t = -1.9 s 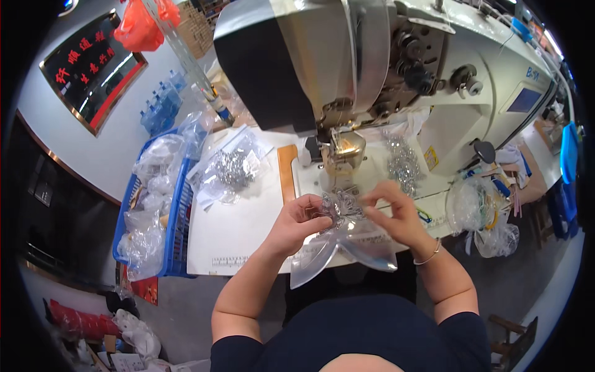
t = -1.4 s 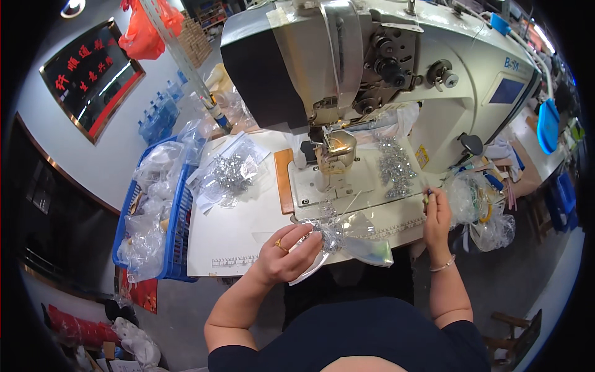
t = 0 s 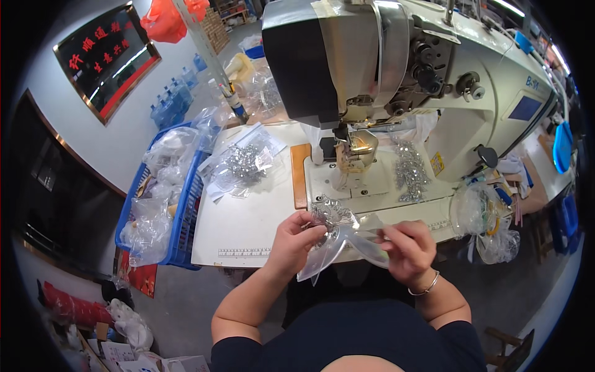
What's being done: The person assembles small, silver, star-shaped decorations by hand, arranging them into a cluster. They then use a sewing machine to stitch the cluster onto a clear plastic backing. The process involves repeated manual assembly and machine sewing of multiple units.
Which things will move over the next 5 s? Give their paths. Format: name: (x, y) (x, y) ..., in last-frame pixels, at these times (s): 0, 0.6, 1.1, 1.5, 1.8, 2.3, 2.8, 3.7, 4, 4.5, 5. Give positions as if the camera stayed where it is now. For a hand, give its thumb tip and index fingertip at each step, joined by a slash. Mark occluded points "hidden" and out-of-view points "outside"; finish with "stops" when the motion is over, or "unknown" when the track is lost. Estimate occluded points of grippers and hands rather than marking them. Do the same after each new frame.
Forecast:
silver rhinestone ornament on clear plastic backing: (330, 219) (333, 223) (344, 237) (343, 205) (324, 222) (321, 225) (294, 248) (320, 224) (321, 224) (318, 224) (326, 228)
small thread snips: (374, 233) (352, 217) (367, 208) (378, 201) (361, 217) (383, 207) (360, 221) (380, 200) (378, 204) (396, 191) (374, 215)
left hand: (320, 230)/(317, 220) (324, 237)/(327, 225) (333, 248)/(337, 233) (318, 233)/(309, 217) (325, 228)/(325, 211) (320, 232)/(314, 214) (280, 243)/(291, 243) (296, 266)/(303, 206) (315, 234)/(302, 208) (310, 235)/(298, 211) (316, 242)/(306, 214)
right hand: (381, 238)/(387, 227) (358, 227)/(362, 216) (356, 232)/(364, 202) (354, 209)/(355, 209) (340, 226)/(342, 225) (361, 207)/(360, 210) (337, 232)/(342, 199) (357, 215)/(368, 213) (359, 217)/(364, 214) (368, 197)/(366, 190) (354, 230)/(354, 212)

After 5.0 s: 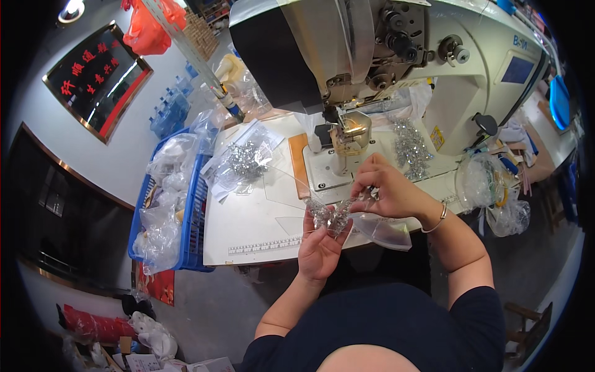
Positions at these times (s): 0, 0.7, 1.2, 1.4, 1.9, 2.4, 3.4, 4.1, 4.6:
silver rhinestone ornament on clear plastic backing: (330, 214) (332, 214) (329, 216) (324, 213) (325, 203) (328, 196) (341, 207) (344, 207) (345, 212)
small thread snips: (371, 193) (360, 199) (357, 214) (374, 196) (408, 194) stops
left hand: (322, 229)/(309, 202) (295, 221)/(321, 197) (330, 222)/(317, 202) (323, 219)/(313, 205) (324, 216)/(330, 215) (332, 213)/(339, 204) (338, 219)/(346, 185) (341, 214)/(340, 201) (348, 222)/(340, 210)
right hand: (358, 213)/(357, 195) (356, 211)/(358, 200) (354, 222)/(355, 208) (363, 203)/(366, 180) (366, 252)/(349, 211) (349, 197)/(351, 196) (361, 197)/(367, 197) (362, 194)/(367, 194) (362, 199)/(366, 197)

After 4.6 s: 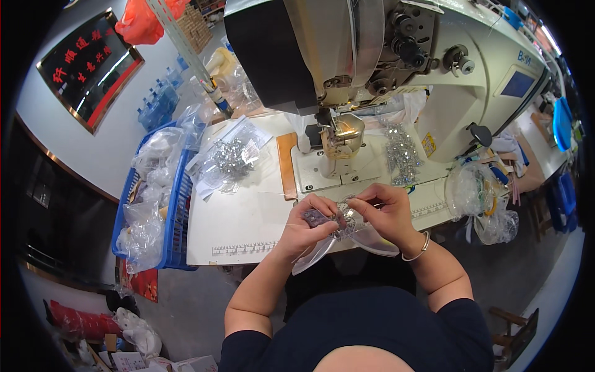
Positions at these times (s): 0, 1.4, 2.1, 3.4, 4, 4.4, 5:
silver rhinestone ornament on clear plastic backing: (333, 217) (312, 201) (314, 220) (321, 220) (328, 216) (336, 229) (334, 226)
left hand: (336, 228)/(328, 215) (307, 208)/(308, 198) (310, 228)/(303, 211) (321, 226)/(307, 210) (327, 225)/(319, 206) (328, 244)/(338, 220) (331, 231)/(339, 203)
right hand: (351, 205)/(355, 203) (333, 210)/(333, 188) (358, 211)/(343, 197) (348, 198)/(343, 193) (326, 211)/(331, 209) (341, 225)/(333, 210) (345, 212)/(355, 209)

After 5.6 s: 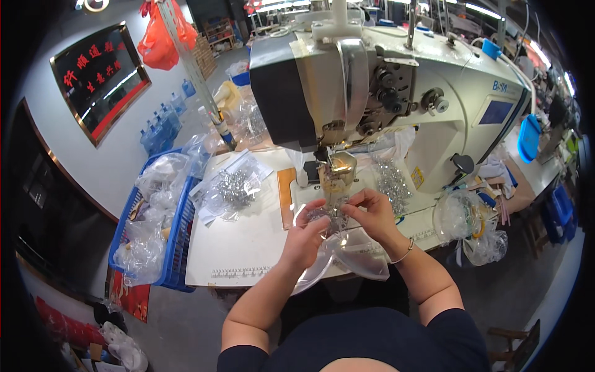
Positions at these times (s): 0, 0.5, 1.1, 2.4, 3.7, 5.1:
silver rhinestone ornament on clear plastic backing: (333, 214) (333, 179) (332, 175) (335, 176) (309, 248) (303, 253)
small thread snips: (400, 219) (400, 219) (400, 219) (400, 219) (393, 207) (326, 246)
left hand: (324, 218)/(323, 199) (320, 172)/(321, 164) (315, 165)/(319, 157) (318, 166)/(319, 152) (300, 252)/(296, 239) (306, 271)/(310, 273)
right hand: (345, 209)/(351, 208) (345, 169)/(350, 173) (338, 161)/(341, 160) (340, 161)/(341, 159) (401, 209)/(396, 205) (339, 253)/(339, 247)

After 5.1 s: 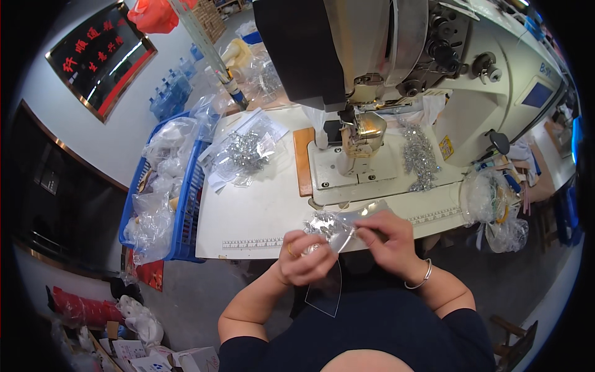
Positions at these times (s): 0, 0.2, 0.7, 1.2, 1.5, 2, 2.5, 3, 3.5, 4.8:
silver rhinestone ornament on clear plastic backing: (323, 228) (322, 219) (324, 220) (324, 222) (327, 219) (331, 211) (244, 150) hidden hidden hidden
small thread snips: (353, 229) (348, 225) (336, 216) (341, 215) (343, 253) (367, 201) (434, 199) (430, 194) hidden (430, 204)
left hand: (325, 248)/(330, 251) (309, 221)/(303, 208) (316, 230)/(310, 216) (313, 229)/(308, 215) (308, 224)/(317, 206) (326, 227)/(325, 216) (241, 161)/(240, 156) (265, 172)/(253, 145) (266, 171)/(259, 149) (271, 193)/(266, 165)
right hand: (363, 229)/(363, 222) (407, 195)/(407, 179) (349, 228)/(351, 208) (348, 225)/(352, 207) (338, 235)/(339, 221) (348, 205)/(353, 212) (421, 199)/(418, 199) (435, 203)/(445, 188) (307, 172)/(303, 163) (273, 159)/(264, 149)

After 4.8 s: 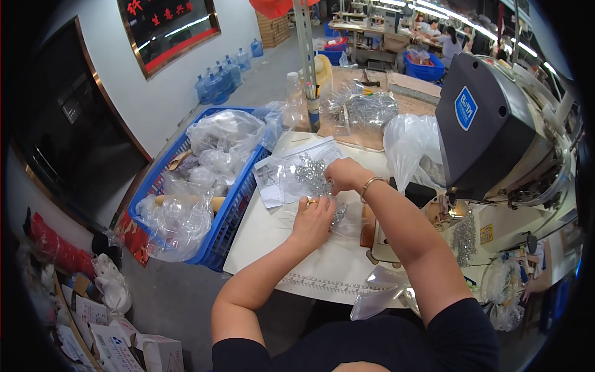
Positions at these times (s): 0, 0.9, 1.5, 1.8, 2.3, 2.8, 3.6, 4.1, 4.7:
pile of silver ornaments on clear backings: (318, 184) (324, 198) (343, 230) (335, 235) (332, 228) (322, 207) (315, 212) (324, 206) (326, 208)
left hand: (325, 229)/(331, 201) (324, 242)/(338, 212) (329, 236)/(334, 215) (326, 252)/(326, 230) (328, 248)/(331, 213) (319, 232)/(326, 198) (318, 232)/(318, 200) (314, 231)/(317, 192) (318, 232)/(315, 193)
right hand: (336, 195)/(329, 181) (337, 204)/(334, 191) (343, 219)/(334, 218) (325, 170)/(322, 156) (320, 184)/(305, 167) (325, 197)/(322, 172) (323, 198)/(316, 192) (328, 187)/(321, 171) (326, 226)/(333, 195)

